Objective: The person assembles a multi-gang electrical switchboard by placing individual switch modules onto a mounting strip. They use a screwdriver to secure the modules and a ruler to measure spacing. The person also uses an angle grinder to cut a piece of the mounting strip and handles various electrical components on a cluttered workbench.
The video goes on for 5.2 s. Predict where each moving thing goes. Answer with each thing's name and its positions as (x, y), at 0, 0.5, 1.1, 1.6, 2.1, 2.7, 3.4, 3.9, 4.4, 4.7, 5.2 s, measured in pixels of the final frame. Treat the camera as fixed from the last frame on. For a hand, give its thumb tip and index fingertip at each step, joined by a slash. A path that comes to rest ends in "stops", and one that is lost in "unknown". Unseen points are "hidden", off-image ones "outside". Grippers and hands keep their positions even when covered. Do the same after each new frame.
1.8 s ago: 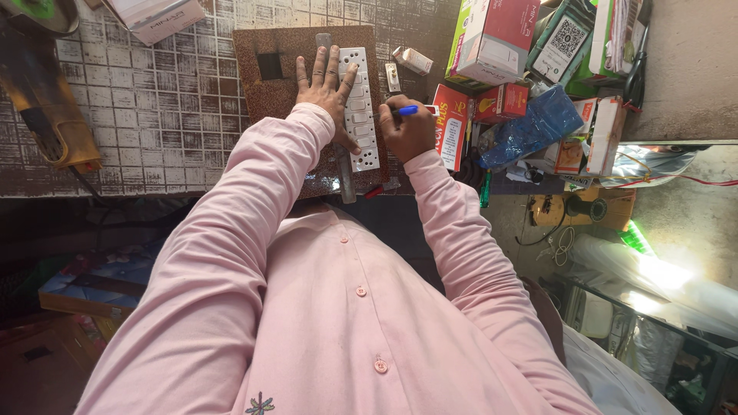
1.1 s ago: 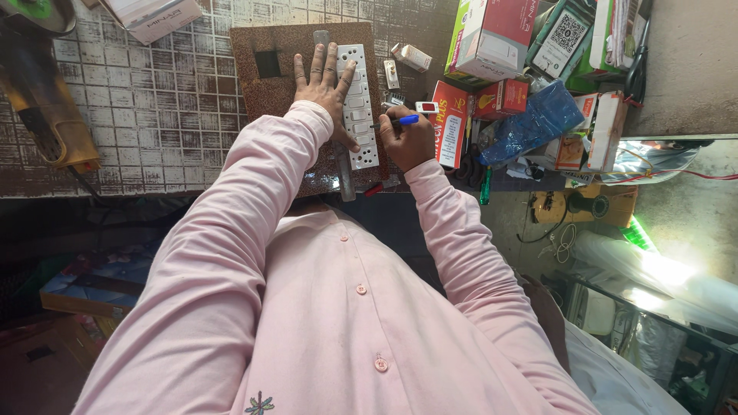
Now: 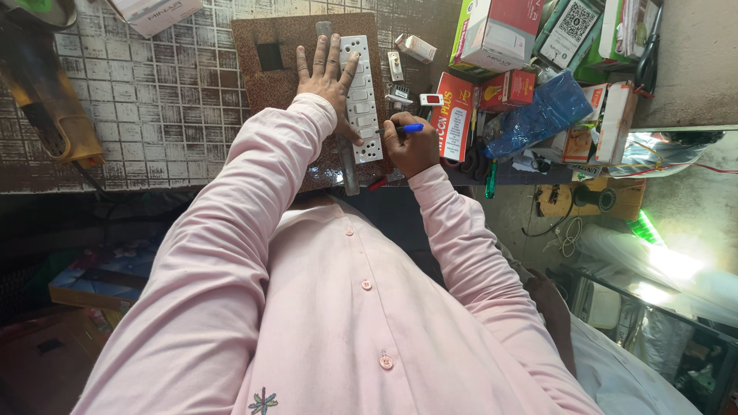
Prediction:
pen with blue cap: (406, 129) (417, 140) (408, 150) (392, 153) (382, 153) (399, 121) (378, 116) (379, 116) (387, 124) (384, 128) (380, 132)
right hand: (387, 123)/(393, 125) (400, 132)/(402, 135) (391, 141)/(396, 143) (375, 146)/(380, 146) (365, 148)/(370, 147) (383, 112)/(386, 115) (361, 113)/(367, 112) (359, 112)/(366, 111) (369, 118)/(373, 120) (365, 124)/(371, 125) (364, 128)/(370, 127)

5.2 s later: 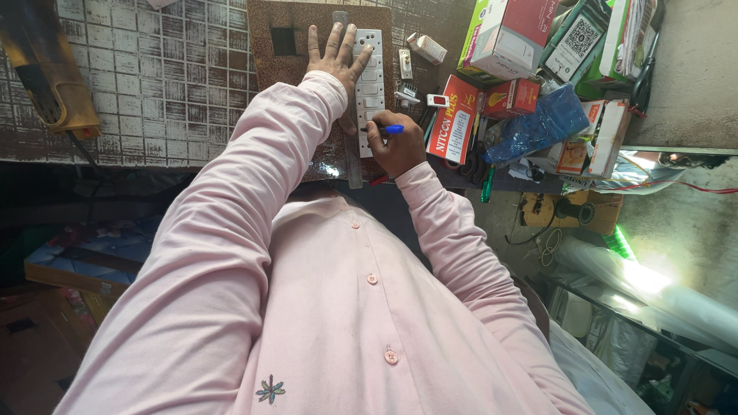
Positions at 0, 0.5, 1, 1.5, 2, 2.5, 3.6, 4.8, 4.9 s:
pen with blue cap: (385, 129) (391, 98) (384, 99) (392, 94) (391, 79) (386, 79) (388, 68) (404, 54) (399, 52)
right hand: (369, 123)/(375, 123) (375, 91)/(379, 92) (367, 93)/(374, 95) (375, 85)/(378, 90) (372, 74)/(378, 76) (368, 77)/(374, 79) (366, 64)/(374, 65) (386, 42)/(391, 47) (381, 41)/(385, 46)

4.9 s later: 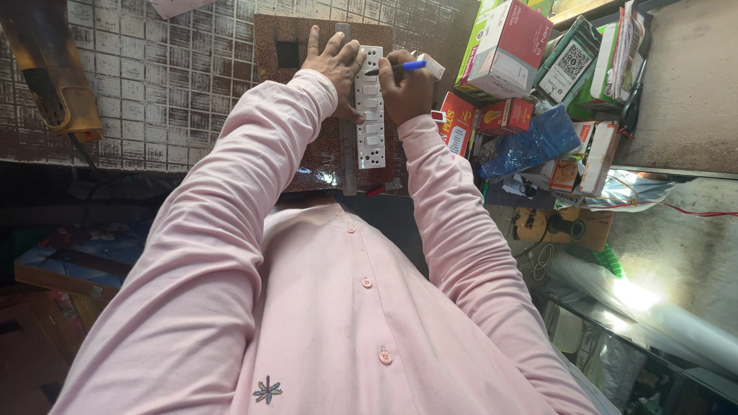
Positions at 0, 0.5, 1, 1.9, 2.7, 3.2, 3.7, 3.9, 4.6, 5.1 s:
pen with blue cap: (398, 68) (391, 65) (386, 64) (392, 138) (374, 224) (389, 177) (472, 233) (428, 227) (324, 341) (417, 378)
brown switchboard box: (288, 76) (288, 76) (288, 76) (322, 105) (312, 116) stops
white switch and socket strip: (370, 107) (371, 107) (370, 108) (359, 114) (333, 163) (336, 167) (342, 156) stops
steel ruler: (347, 119) (349, 117) (349, 117) (335, 114) (316, 145) (326, 142) stops
left hand: (361, 125)/(361, 48) (362, 124)/(363, 48) (360, 125)/(363, 48) (294, 131)/(238, 95) (314, 109)/(280, 54) (359, 156)/(371, 120) (355, 226)/(368, 209) (354, 223)/(367, 208) (346, 173)/(352, 167) (307, 212)/(311, 207)
right hand: (381, 57)/(385, 62) (369, 58)/(376, 59) (365, 59)/(372, 60) (384, 137)/(387, 126) (364, 201)/(372, 197) (385, 153)/(392, 147) (463, 222)/(457, 226) (418, 227)/(419, 230) (318, 339)/(320, 342) (411, 371)/(426, 392)

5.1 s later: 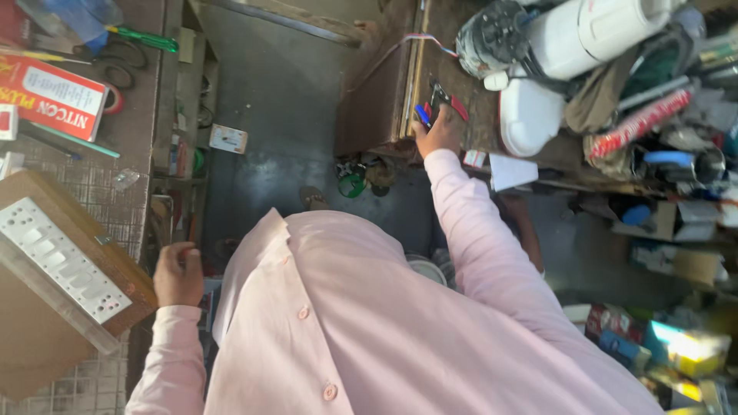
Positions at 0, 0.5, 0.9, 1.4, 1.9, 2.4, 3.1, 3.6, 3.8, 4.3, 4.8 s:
pen with blue cap: (423, 116) (328, 129) outside (264, 148) (146, 200) (137, 91) (75, 152) (136, 171) (31, 137) outside (16, 222)
brown switchboard box: (46, 288) (46, 288) (46, 288) (46, 288) (46, 288) (46, 288) (55, 270) (95, 290) (97, 283) (70, 285) (53, 293)
small red cap: hidden hidden hidden (199, 286) (93, 283) (29, 385) (21, 395) stops
red-handled wire cutter: (444, 104) (309, 151) outside hidden hidden hidden hidden hidden hidden hidden hidden
left hand: (193, 251)/(189, 245) (221, 287)/(218, 284) (228, 300)/(219, 297) (208, 280)/(197, 284) (107, 274)/(114, 252) (36, 370)/(31, 371) (123, 332)/(118, 335) (111, 352)/(98, 370) (121, 343)/(109, 360) (96, 353)/(74, 372) (46, 245)/outside
right hand: (414, 123)/(441, 108) (327, 142)/(333, 144) outside/(279, 1) (267, 154)/(269, 161) (145, 214)/(146, 206) (106, 54)/(107, 96) (75, 163)/(46, 156) (103, 183)/(99, 175) (17, 147)/outside outside (10, 239)/outside

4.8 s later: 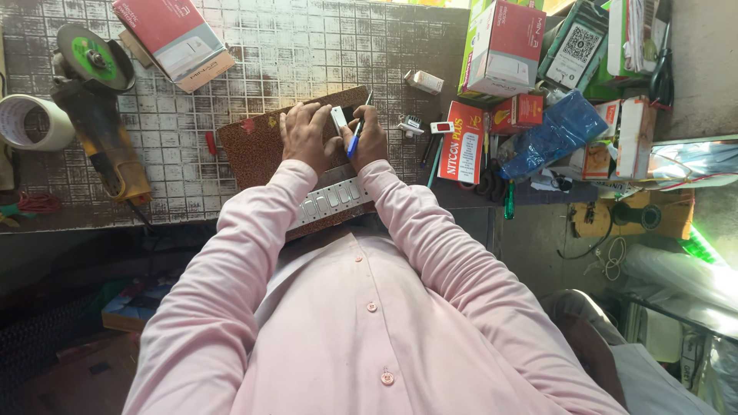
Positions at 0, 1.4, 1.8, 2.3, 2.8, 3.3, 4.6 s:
pen with blue cap: (359, 129) (420, 95) (399, 101) (387, 101) (370, 101) (358, 113) (365, 117)
white fuse module: (411, 126) (387, 99) (374, 109) (366, 115) (350, 115) stops
left hand: (337, 142)/(328, 106) (373, 122)/(372, 113) (358, 110)/(357, 105) (345, 129)/(336, 97) (346, 137)/(337, 104) (345, 134)/(341, 103) (340, 139)/(343, 118)
right hand: (344, 124)/(358, 111) (399, 100)/(409, 79) (376, 111)/(387, 87) (366, 112)/(370, 86) (355, 105)/(355, 89) (352, 119)/(349, 100) (353, 117)/(359, 105)

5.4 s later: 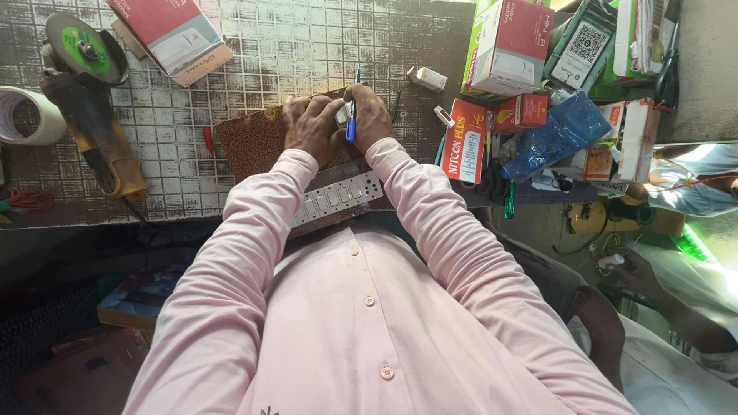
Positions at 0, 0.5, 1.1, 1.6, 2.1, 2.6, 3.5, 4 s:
pen with blue cap: (352, 111) (376, 116) (392, 125) (360, 96) (401, 111) (388, 145) (384, 156) (382, 149)
brown switchboard box: (302, 158) (302, 158) (302, 158) (311, 157) (325, 146) (311, 123) (294, 121) (294, 121)
white switch and socket strip: (333, 197) (333, 197) (333, 197) (333, 197) (326, 185) (285, 152) (259, 145) (259, 145)
narrow white switch module: (340, 114) (342, 115) (336, 115) (337, 114) (374, 120) (364, 142) (349, 156) (350, 156)
white fuse module: (348, 111) (352, 113) (350, 113) (348, 109) (385, 119) (374, 135) (360, 150) (360, 150)
left hand: (344, 131)/(342, 104) (349, 132)/(343, 103) (347, 130)/(341, 103) (318, 153)/(299, 118) (274, 170)/(242, 156) (276, 112)/(235, 77) (348, 160)/(354, 142) (351, 161)/(356, 134)
right hand: (351, 112)/(351, 96) (362, 118)/(372, 100) (373, 126)/(385, 110) (345, 114)/(348, 82) (381, 125)/(396, 100) (364, 150)/(387, 133) (371, 153)/(381, 142) (371, 154)/(378, 141)

